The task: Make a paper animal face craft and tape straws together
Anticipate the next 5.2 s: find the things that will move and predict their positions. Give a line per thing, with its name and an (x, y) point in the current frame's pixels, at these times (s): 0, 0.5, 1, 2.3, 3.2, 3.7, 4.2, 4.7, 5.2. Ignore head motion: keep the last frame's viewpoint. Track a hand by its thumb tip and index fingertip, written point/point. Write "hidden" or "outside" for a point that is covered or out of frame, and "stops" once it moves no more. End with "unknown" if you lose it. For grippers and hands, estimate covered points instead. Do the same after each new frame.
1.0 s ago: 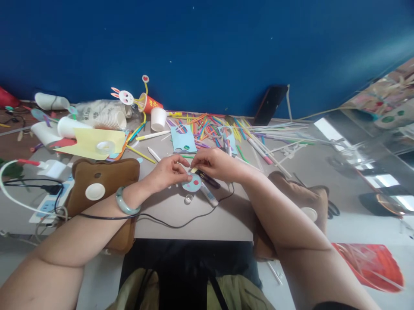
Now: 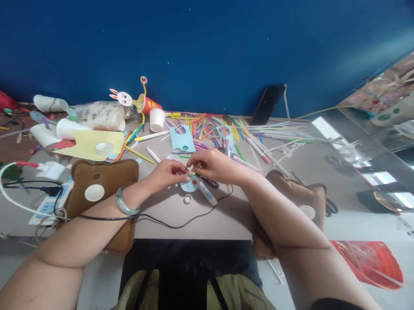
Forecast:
round blue paper animal face: (190, 183) (190, 183) (191, 183) (185, 159) (182, 164) stops
yellow paper ear: (191, 170) (191, 166) (191, 163) (179, 147) (175, 152) (170, 149) stops
dark thread snips: (211, 183) (211, 183) (211, 183) (211, 183) (211, 183) (199, 174) (198, 175) (196, 187) (196, 187)
left hand: (193, 178)/(189, 176) (190, 177)/(188, 176) (190, 178)/(188, 173) (170, 140)/(177, 152) (182, 162)/(178, 144) (181, 158)/(175, 145) (180, 158)/(174, 145) (179, 158)/(175, 145) (181, 160)/(179, 147)
right hand: (196, 168)/(188, 170) (193, 166)/(184, 162) (190, 166)/(183, 159) (191, 160)/(194, 160) (186, 164)/(189, 164) (207, 181)/(209, 179) (202, 183)/(205, 179) (202, 174)/(201, 176) (193, 155)/(194, 149)

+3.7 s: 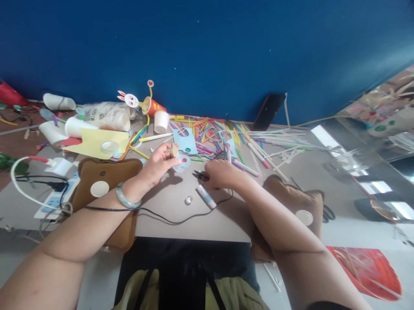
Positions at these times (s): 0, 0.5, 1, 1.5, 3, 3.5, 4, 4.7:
dark thread snips: (201, 176) (200, 177) (199, 188) stops
left hand: (184, 160)/(179, 146) (183, 160)/(178, 147) (183, 159)/(179, 147) (184, 161)/(182, 149) (186, 163)/(187, 154) stops
right hand: (209, 183)/(210, 181) (203, 185)/(207, 181) (203, 176)/(203, 178) (196, 157)/(197, 151) (194, 148)/(197, 147) (196, 149)/(195, 145) (192, 152)/(197, 153) (191, 155)/(197, 155)

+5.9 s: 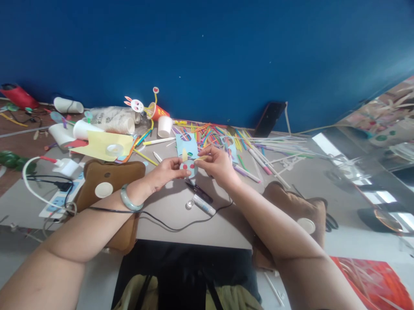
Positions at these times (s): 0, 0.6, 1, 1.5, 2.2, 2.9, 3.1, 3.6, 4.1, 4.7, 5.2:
round blue paper animal face: (190, 170) (188, 175) (188, 177) (188, 178) (190, 178) (185, 180) (184, 180) (185, 180) (185, 176) stops
yellow paper ear: (201, 158) (199, 161) (197, 162) (198, 163) (200, 162) (194, 163) (194, 162) (194, 163) (191, 160) (194, 156) (193, 157)
left hand: (194, 171)/(191, 166) (190, 172)/(184, 176) (190, 174)/(187, 177) (190, 175)/(187, 178) (191, 172)/(192, 170) (190, 173)/(191, 170) (189, 173)/(191, 170) (190, 175)/(190, 173) (190, 167)/(189, 167) (186, 162)/(184, 163) (186, 163)/(183, 165)
right hand: (194, 161)/(200, 156) (194, 164)/(194, 159) (193, 166)/(192, 161) (191, 168)/(191, 163) (195, 169)/(196, 152) (191, 168)/(191, 157) (192, 167)/(192, 158) (190, 164)/(192, 157) (189, 164)/(193, 168) stops

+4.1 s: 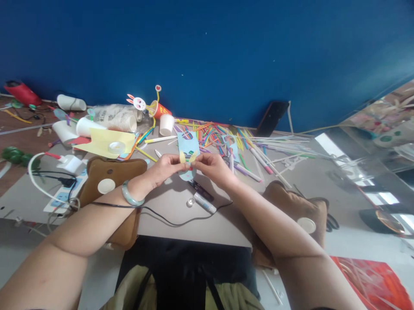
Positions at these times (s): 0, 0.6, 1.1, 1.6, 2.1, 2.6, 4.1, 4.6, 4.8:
left hand: (191, 165)/(191, 165) (188, 160)/(186, 161) (188, 161)/(185, 163) (188, 162)/(189, 161) (189, 161)/(187, 164) (186, 154)/(187, 163) (188, 160)/(187, 163) (190, 160)/(186, 164) (188, 157)/(186, 163)

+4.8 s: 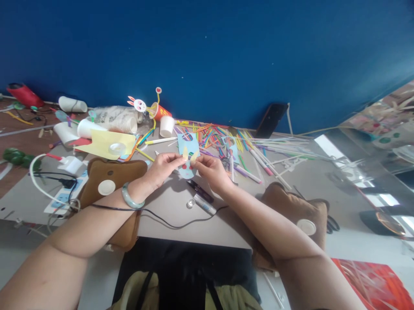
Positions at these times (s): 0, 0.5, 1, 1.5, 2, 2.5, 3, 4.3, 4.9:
round blue paper animal face: (187, 171) (186, 172) (187, 168) (186, 172) (186, 171) (188, 169) (188, 169) (292, 113) (217, 142)
yellow paper ear: (186, 153) (185, 154) (187, 154) (185, 155) (184, 155) (186, 154) (185, 153) (341, 79) (225, 120)
yellow paper ear: (195, 156) (194, 156) (196, 155) (194, 156) (193, 155) (195, 154) (195, 154) (345, 99) (238, 126)
left hand: (188, 158)/(186, 165) (189, 160)/(186, 166) (185, 152)/(182, 167) (190, 161)/(186, 166) (189, 161)/(187, 165) (188, 158)/(186, 165) (189, 161)/(187, 163) (171, 142)/(171, 150) (190, 169)/(184, 173)
right hand: (190, 160)/(193, 167) (189, 163)/(192, 168) (191, 161)/(193, 167) (189, 161)/(192, 167) (189, 161)/(192, 167) (192, 160)/(193, 165) (190, 161)/(194, 166) (304, 109)/(306, 123) (224, 135)/(229, 141)

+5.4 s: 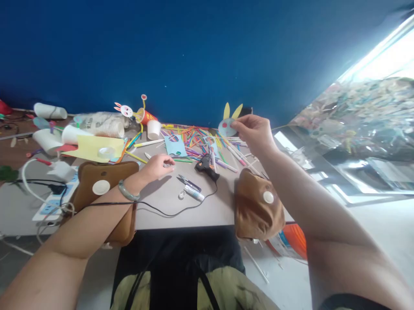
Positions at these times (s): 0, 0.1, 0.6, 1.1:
round blue paper animal face: (227, 127) (234, 137) (248, 150) (230, 155)
yellow paper ear: (226, 111) (231, 122) (246, 137) (226, 144)
yellow paper ear: (237, 112) (241, 122) (255, 138) (233, 146)
right hand: (230, 121)/(234, 125) (235, 131)/(240, 134) (250, 146)/(253, 148) (231, 155)/(233, 155)

